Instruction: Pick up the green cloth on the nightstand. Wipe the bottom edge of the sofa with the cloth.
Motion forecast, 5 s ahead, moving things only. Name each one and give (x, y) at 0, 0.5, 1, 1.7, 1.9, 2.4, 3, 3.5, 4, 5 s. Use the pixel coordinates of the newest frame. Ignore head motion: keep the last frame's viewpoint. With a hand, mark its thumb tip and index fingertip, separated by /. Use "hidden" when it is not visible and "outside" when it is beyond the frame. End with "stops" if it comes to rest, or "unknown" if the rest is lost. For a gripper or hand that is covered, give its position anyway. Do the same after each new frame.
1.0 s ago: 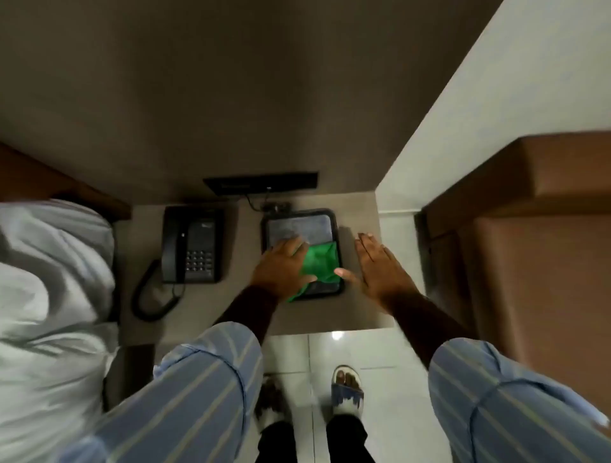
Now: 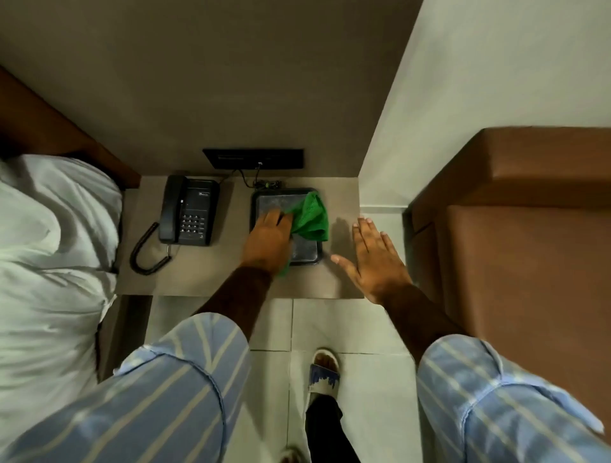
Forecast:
green cloth: (305, 221) (343, 334) (412, 413) (431, 391) (440, 442) (443, 458) outside outside outside (437, 459)
left hand: (291, 236)/(289, 214) (325, 355)/(320, 333) (405, 431)/(401, 416) (435, 403)/(429, 388) (442, 455)/(444, 446) outside outside outside outside outside
right hand: (335, 254)/(356, 222) (410, 388)/(440, 337) (483, 453)/(509, 419) (477, 440)/(509, 421) stops

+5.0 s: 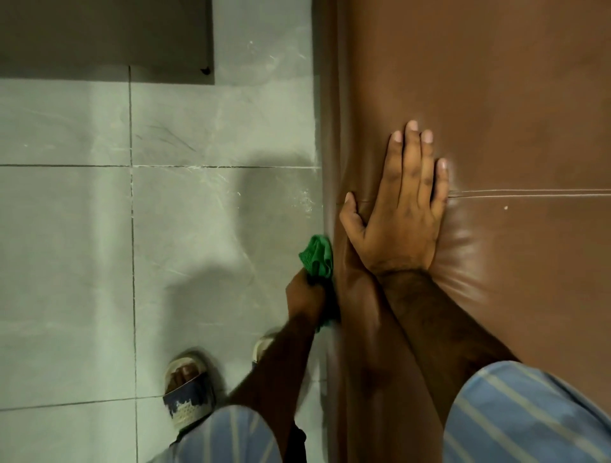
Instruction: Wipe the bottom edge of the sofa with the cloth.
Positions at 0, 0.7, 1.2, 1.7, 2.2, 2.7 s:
green cloth: (319, 263) (320, 213) (323, 274) (319, 207) (197, 162) outside
left hand: (321, 285)/(326, 281) (326, 235)/(325, 222) (328, 300)/(327, 282) (323, 231)/(323, 221) (168, 197)/(177, 183) outside
right hand: (358, 188)/(413, 132) (358, 188)/(412, 131) (359, 186)/(414, 131) (355, 187)/(410, 130) (285, 160)/(326, 75) outside

